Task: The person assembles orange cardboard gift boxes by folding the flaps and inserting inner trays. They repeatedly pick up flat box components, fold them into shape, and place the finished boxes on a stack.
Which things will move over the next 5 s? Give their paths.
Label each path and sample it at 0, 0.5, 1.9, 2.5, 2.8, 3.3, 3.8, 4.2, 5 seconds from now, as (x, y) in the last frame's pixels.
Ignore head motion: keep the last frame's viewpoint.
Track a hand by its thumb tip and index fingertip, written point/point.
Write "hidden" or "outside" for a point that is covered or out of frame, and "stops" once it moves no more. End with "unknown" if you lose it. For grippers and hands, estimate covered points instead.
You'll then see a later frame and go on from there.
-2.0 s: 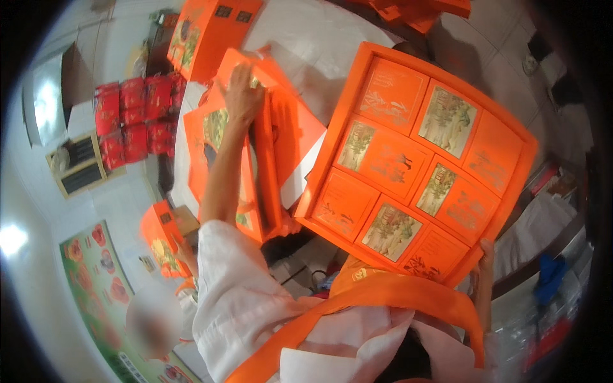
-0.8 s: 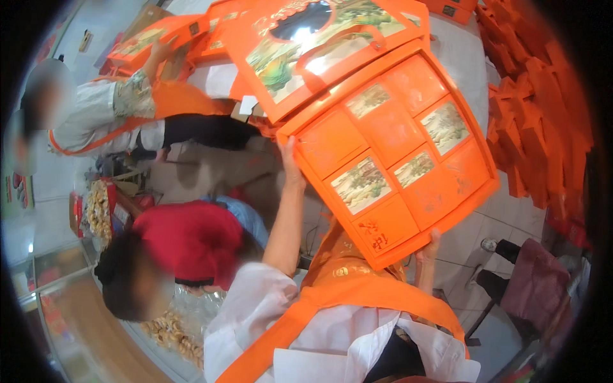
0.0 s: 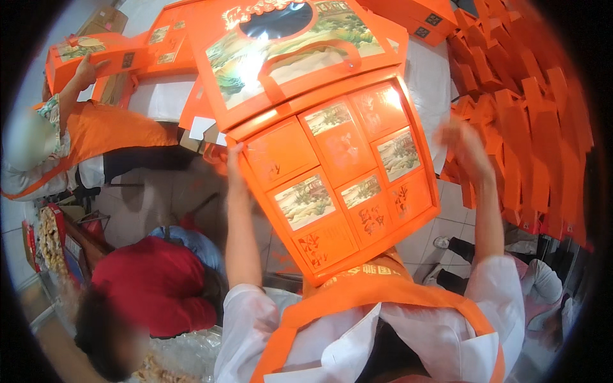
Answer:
orange inner tray filled with small boxes: (335, 172) (340, 173) (343, 159) (340, 163) (341, 160) (340, 164) stops
orange gift box sleeve with round window and handles: (287, 43) (281, 53) (287, 45) (285, 43) (284, 42) (287, 52) (285, 50) (284, 48) (284, 68)
left hand: (237, 144)/(251, 136) (223, 140)/(230, 131) (220, 136)/(216, 128) (218, 120)/(228, 115) (218, 126)/(224, 121) (232, 144)/(228, 135) (242, 143)/(230, 131) (223, 125)/(232, 122) (228, 172)/(247, 162)
right hand: (458, 126)/(441, 124) (369, 53)/(369, 53) (391, 56)/(380, 54) (396, 62)/(383, 62) (399, 64)/(387, 67) (400, 67)/(388, 69) (400, 68)/(390, 67) (397, 65)/(387, 62) (404, 78)/(394, 70)

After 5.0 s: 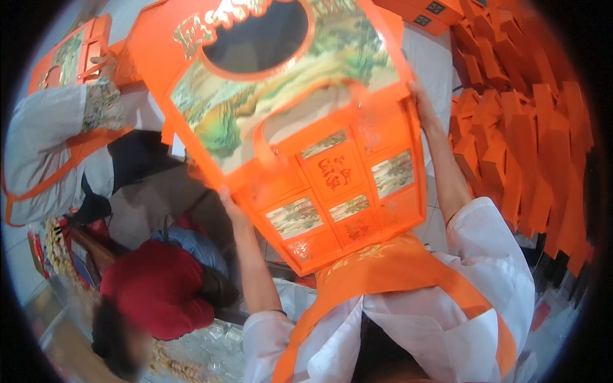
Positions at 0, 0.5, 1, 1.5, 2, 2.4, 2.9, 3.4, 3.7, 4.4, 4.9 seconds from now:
orange inner tray filled with small boxes: (335, 182) (341, 207) (327, 165) (368, 210) outside (359, 167) (350, 146) (330, 104) (321, 107) outside hidden
orange gift box sleeve with round window and handles: (273, 72) (305, 96) (318, 135) (408, 311) (295, 106) (475, 308) (379, 188) (348, 118) (327, 114) hidden outside
left hand: (218, 186)/(239, 172) (237, 207)/(236, 190) (250, 222)/(259, 210) (182, 296)/(192, 245) (38, 151)/(54, 145) (122, 275)/(112, 241) (224, 269)/(205, 251) (239, 186)/(236, 175) (288, 203)/(277, 193) outside outside
right hand: (414, 82)/(404, 68) (425, 132)/(416, 118) (425, 147)/(413, 142) (519, 132)/(487, 111) unknown

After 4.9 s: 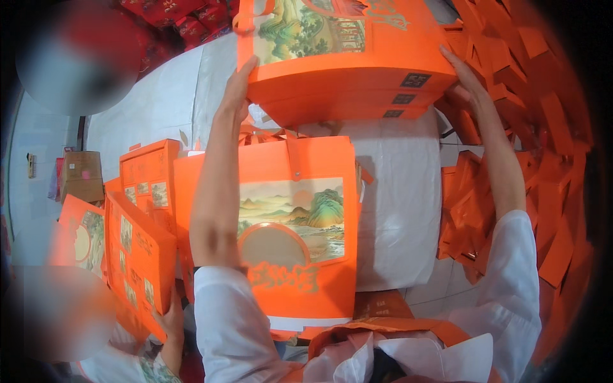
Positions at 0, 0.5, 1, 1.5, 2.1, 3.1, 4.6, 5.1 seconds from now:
orange gift box sleeve with round window and handles: (345, 34) (238, 60) stops
orange gift box sleeve with round window and handles: (273, 235) (273, 235) (275, 224) (280, 227) (297, 236) (272, 238) (287, 260) (282, 260)
left hand: (253, 56)/(258, 64) (305, 190)/(281, 171) (281, 336)/(272, 328) (271, 331)/(266, 323) (207, 284)/(209, 271) (202, 288)/(221, 282) (169, 278)/(152, 276) (174, 271)/(158, 269)
right hand: (442, 48)/(428, 50) (442, 137)/(434, 133) (353, 260)/(362, 242) (366, 251)/(361, 242) (436, 247)/(431, 226) (405, 263)/(403, 236) (397, 295)/(394, 275) (397, 297)/(391, 282)

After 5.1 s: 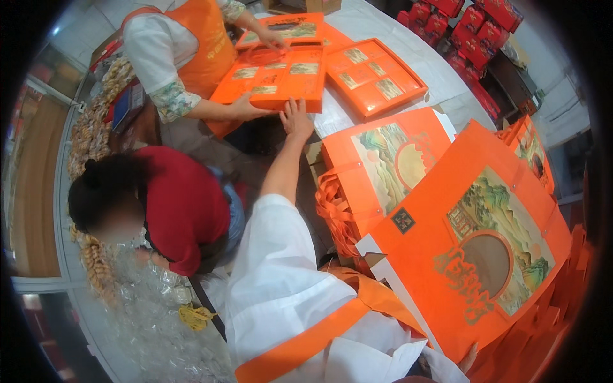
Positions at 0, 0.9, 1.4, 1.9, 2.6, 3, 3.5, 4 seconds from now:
left hand: (307, 119)/(300, 97) (368, 204)/(367, 185) (317, 97)/(298, 81) (313, 117)/(305, 101) (315, 122)/(303, 104) (395, 233)/(393, 218) (358, 220)/(349, 202) (275, 147)/(255, 136)

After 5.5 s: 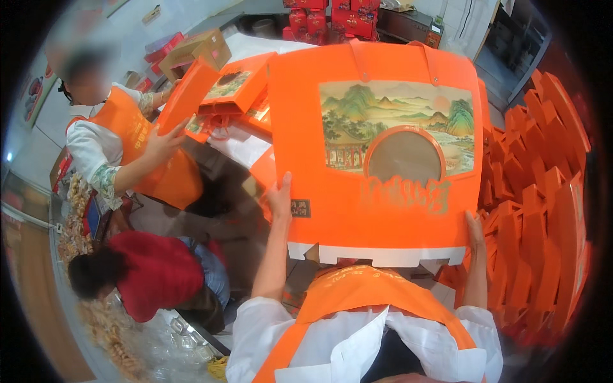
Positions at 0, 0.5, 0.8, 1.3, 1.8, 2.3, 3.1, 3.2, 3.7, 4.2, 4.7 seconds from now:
orange gift box sleeve with round window and handles: (383, 153) (383, 162) (380, 198) (372, 139) (437, 91) (315, 124) (364, 132) (370, 136) (356, 136) (363, 127) (334, 128)
left hand: (289, 174)/(290, 171) (268, 139)/(271, 139) (263, 157)/(266, 138) (229, 131)/(239, 130) (447, 203)/(443, 147) (224, 204)/(213, 185) (220, 178)/(203, 165) (228, 173)/(198, 161) (295, 64)/(265, 88) (318, 72)/(284, 89) (169, 78)/(185, 76)
right hand: (466, 211)/(463, 207) (478, 178)/(472, 169) (493, 180)/(483, 166) (494, 185)/(487, 181) (511, 172)/(509, 161) (459, 94)/(475, 70) (521, 90)/(500, 62) (526, 101)/(500, 64) (498, 117)/(480, 69) (483, 89)/(452, 96) (471, 87)/(448, 64)

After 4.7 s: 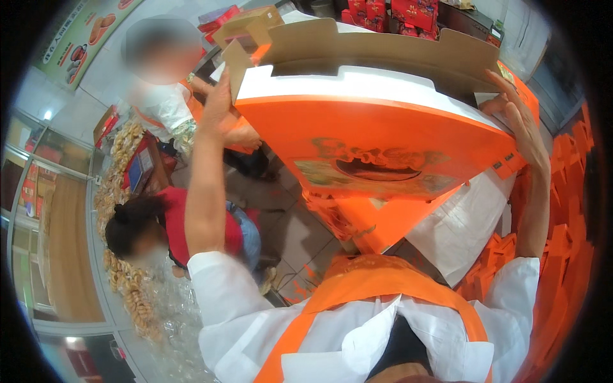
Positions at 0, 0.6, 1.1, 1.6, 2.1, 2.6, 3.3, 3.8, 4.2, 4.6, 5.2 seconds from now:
orange gift box sleeve with round window and handles: (374, 124) (371, 130) (374, 135) (377, 136) (379, 125) (380, 136) (386, 143) (412, 157) (451, 143) (447, 147) (386, 173)
left hand: (224, 64)/(239, 61) (262, 76)/(257, 55) (263, 81)/(256, 59) (274, 84)/(262, 64) (237, 87)/(239, 66) (277, 104)/(283, 70) (274, 83)/(272, 62) (254, 106)/(256, 102) (306, 183)/(321, 157) (348, 196)/(343, 165) (297, 242)/(276, 210)
right hand: (504, 102)/(487, 76) (508, 104)/(490, 86) (496, 106)/(482, 91) (495, 111)/(483, 89) (497, 78)/(504, 50) (474, 115)/(454, 74) (470, 107)/(457, 70) (569, 171)/(565, 144) (517, 250)/(511, 231) (501, 228)/(502, 209) (484, 215)/(482, 196)

